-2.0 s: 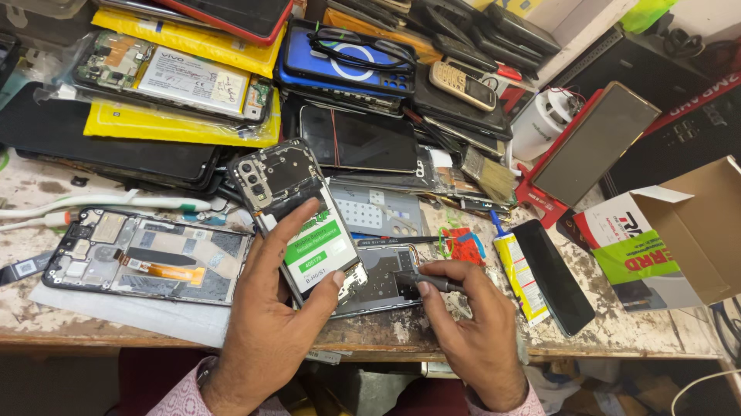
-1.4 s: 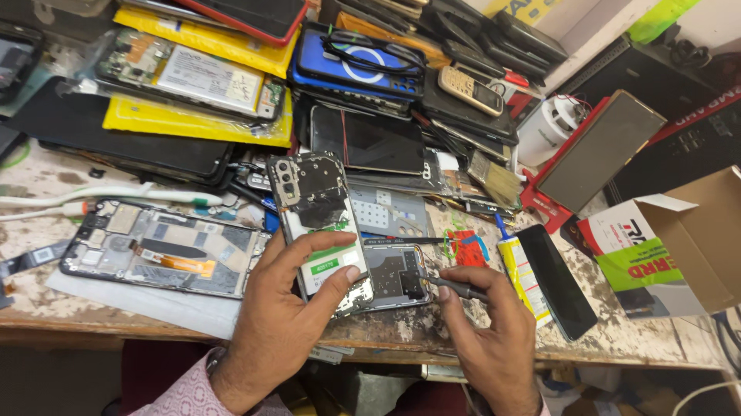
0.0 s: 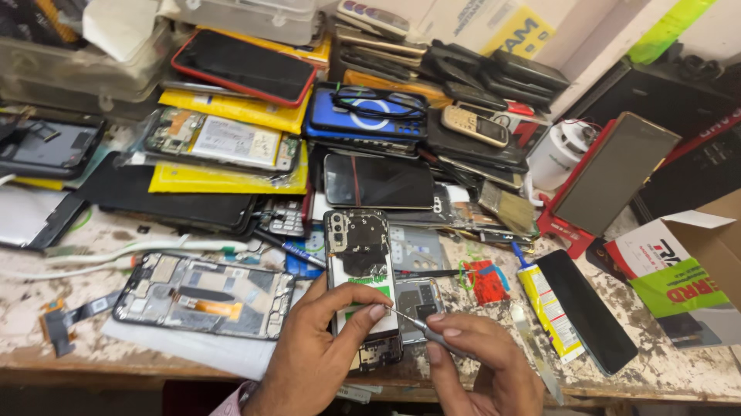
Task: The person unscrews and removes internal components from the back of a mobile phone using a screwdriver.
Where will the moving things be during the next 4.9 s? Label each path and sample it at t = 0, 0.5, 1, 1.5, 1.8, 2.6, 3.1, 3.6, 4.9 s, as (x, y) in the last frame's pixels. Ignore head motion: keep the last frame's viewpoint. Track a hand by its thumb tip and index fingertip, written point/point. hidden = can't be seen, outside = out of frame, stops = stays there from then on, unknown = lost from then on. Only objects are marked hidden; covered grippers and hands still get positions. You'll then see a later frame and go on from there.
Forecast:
opened smartphone with green and white battery label: (362, 289) (369, 277) (370, 277) (350, 254) (344, 252) (343, 253) (337, 257) stops
small grey precision screwdriver: (440, 337) (450, 332) (448, 330) (466, 335) (447, 342) (417, 340) (401, 327) (413, 328) (413, 325)
left hand: (379, 311)/(382, 301) (385, 302)/(392, 295) (383, 300)/(390, 292) (365, 300)/(362, 237) (369, 309)/(356, 232) (366, 313)/(353, 233) (365, 313)/(348, 234) stops
right hand: (430, 339)/(452, 328) (436, 335)/(456, 319) (435, 332)/(455, 316) (454, 340)/(476, 321) (437, 347)/(454, 331) (420, 360)/(420, 342) (425, 377)/(409, 345) (419, 343)/(411, 311) (411, 339)/(404, 302)

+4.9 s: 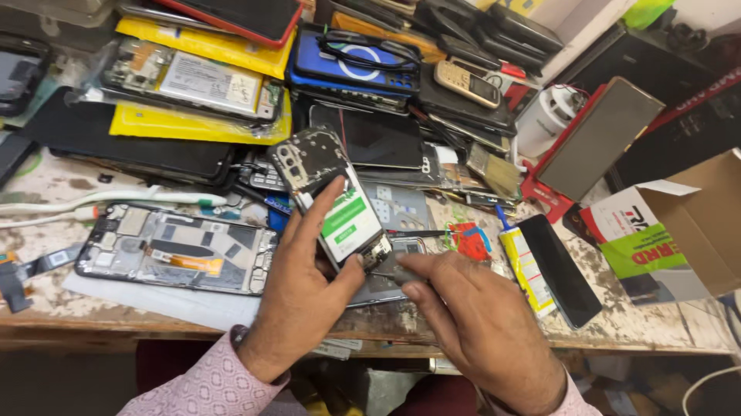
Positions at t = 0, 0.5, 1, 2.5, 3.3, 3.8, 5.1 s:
opened smartphone with green and white battery label: (330, 203) (326, 204) (323, 201) (339, 227) (340, 229) (330, 210) (324, 207)
small grey precision screwdriver: (408, 276) (399, 280) (471, 257) (430, 265) (430, 263) (421, 291) (373, 277)
left hand: (357, 262)/(341, 181) (356, 263)/(336, 182) (351, 258)/(329, 179) (365, 249)/(366, 239) (362, 247)/(364, 233) (340, 253)/(336, 184) (336, 252)/(329, 184)
right hand: (405, 289)/(400, 254) (414, 304)/(401, 277) (459, 257)/(469, 237) (420, 272)/(443, 250) (420, 274)/(442, 249) (417, 300)/(432, 277) (386, 299)/(366, 268)

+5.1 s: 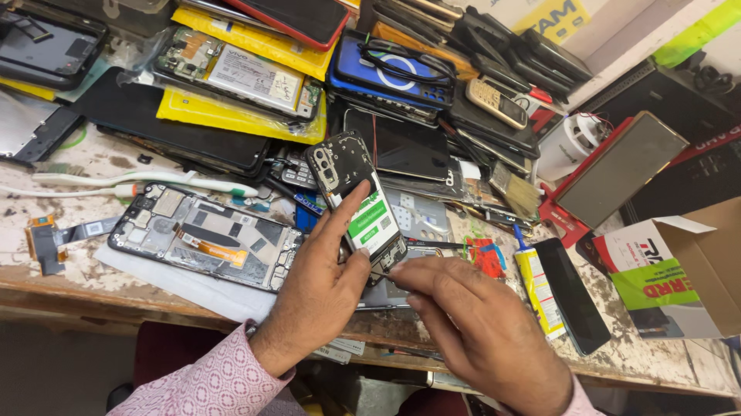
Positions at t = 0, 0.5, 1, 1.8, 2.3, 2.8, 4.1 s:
small grey precision screwdriver: (403, 281) (408, 277) hidden hidden hidden hidden (475, 262)
right hand: (413, 305)/(398, 271) (411, 294)/(406, 259) (417, 314)/(402, 277) (421, 313)/(407, 278) (404, 281)/(411, 236) (397, 300)/(392, 256) (451, 265)/(463, 226)

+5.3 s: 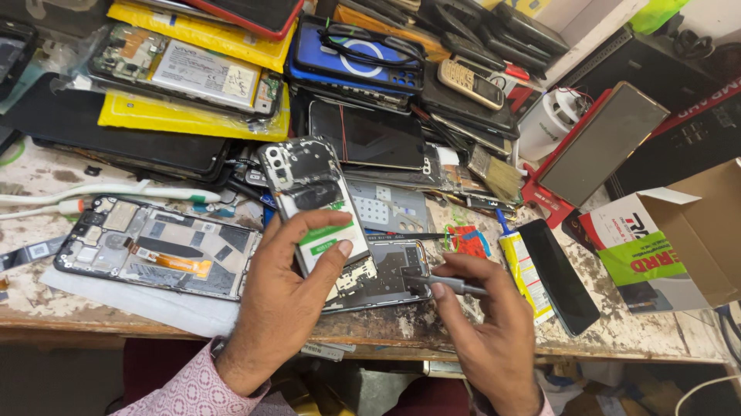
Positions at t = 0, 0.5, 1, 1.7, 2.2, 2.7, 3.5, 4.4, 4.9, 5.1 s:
opened smartphone with green and white battery label: (317, 216) (340, 230) (339, 230) (335, 228) (323, 212) (322, 211) (315, 211) (315, 213) stops
small grey precision screwdriver: (452, 284) (431, 271) (429, 272) (445, 276) (421, 308) (400, 306) (379, 300) (383, 295) (385, 293) (379, 291)
left hand: (344, 248)/(346, 223) (365, 262)/(366, 249) (358, 252)/(365, 249) (348, 243)/(356, 212) (345, 265)/(337, 192) (344, 265)/(335, 192) (335, 265)/(327, 188) (330, 268)/(324, 194) (338, 268)/(332, 193) (337, 267)/(331, 192)
right hand: (438, 287)/(450, 258) (421, 280)/(442, 246) (415, 281)/(437, 246) (430, 286)/(454, 254) (410, 317)/(427, 284) (389, 318)/(398, 288) (388, 317)/(373, 284) (390, 336)/(371, 299) (382, 307)/(378, 281) (377, 305)/(380, 271)

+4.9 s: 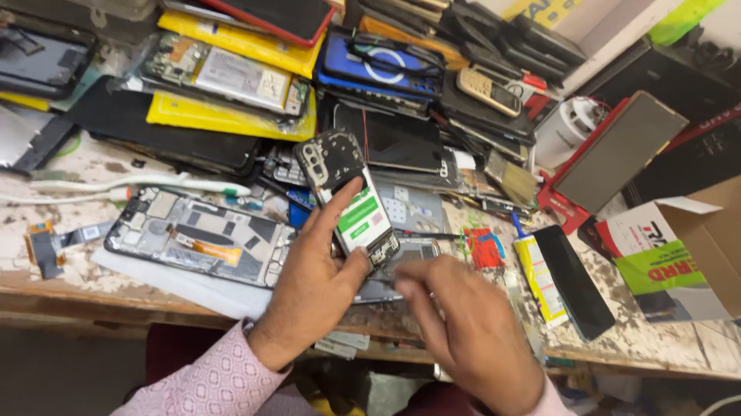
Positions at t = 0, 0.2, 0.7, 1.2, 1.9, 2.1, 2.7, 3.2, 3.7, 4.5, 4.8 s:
opened smartphone with green and white battery label: (346, 202) (346, 202) (344, 201) (343, 197) (336, 199) (335, 199) (339, 201) (355, 213) (360, 216) (348, 203) (348, 200)
small grey precision screwdriver: (405, 276) (400, 274) (402, 286) (413, 278) (453, 267) (451, 269) (461, 274) (454, 246) (451, 248) (450, 273) (454, 272)
left hand: (361, 252)/(358, 181) (360, 251)/(357, 180) (359, 252)/(353, 183) (360, 247)/(352, 177) (357, 238)/(347, 178) (358, 238)/(350, 180) (359, 238)/(359, 188) (381, 241)/(388, 224) (381, 241)/(384, 236) (367, 254)/(369, 194) (367, 254)/(371, 191)
right hand: (402, 289)/(399, 265) (397, 287)/(401, 255) (411, 303)/(402, 275) (411, 295)/(413, 263) (440, 272)/(450, 253) (438, 274)/(448, 254) (451, 278)/(462, 261) (446, 252)/(468, 230) (442, 252)/(464, 231) (441, 281)/(458, 260) (442, 279)/(460, 259)

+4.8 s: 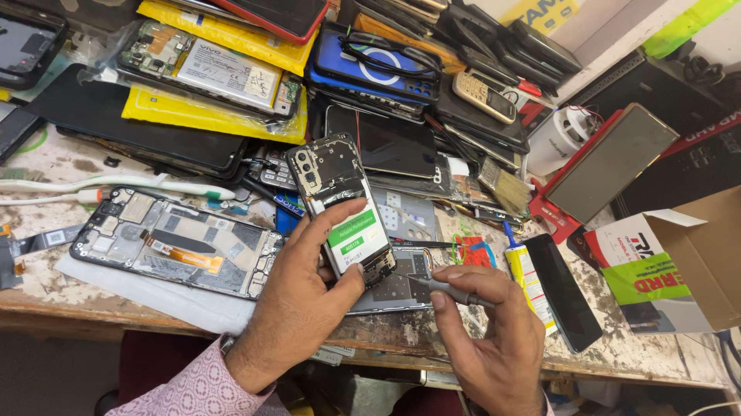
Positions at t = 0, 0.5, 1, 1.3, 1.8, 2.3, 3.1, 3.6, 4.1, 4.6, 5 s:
opened smartphone with green and white battery label: (340, 213) (342, 214) (342, 214) (338, 213) (337, 218) (338, 213) (335, 214) (346, 223) (334, 220) (315, 195) (323, 210)
small grey precision screwdriver: (452, 291) (425, 288) (400, 286) (400, 282) (399, 285) (393, 281) (390, 291) (410, 282) (401, 294) (463, 269) (449, 301)
left hand: (360, 270)/(365, 204) (356, 271)/(362, 202) (355, 270)/(362, 202) (355, 271)/(357, 199) (352, 272)/(355, 201) (354, 270)/(354, 199) (351, 269)/(351, 197) (355, 273)/(356, 197) (349, 274)/(349, 199) (340, 253)/(331, 180) (349, 264)/(341, 192)
right hand: (438, 297)/(458, 278) (414, 295)/(434, 277) (395, 297)/(408, 281) (401, 296)/(399, 268) (406, 306)/(398, 268) (400, 296)/(396, 272) (406, 318)/(391, 288) (400, 296)/(404, 268) (396, 313)/(394, 276) (444, 274)/(479, 248) (434, 306)/(458, 283)

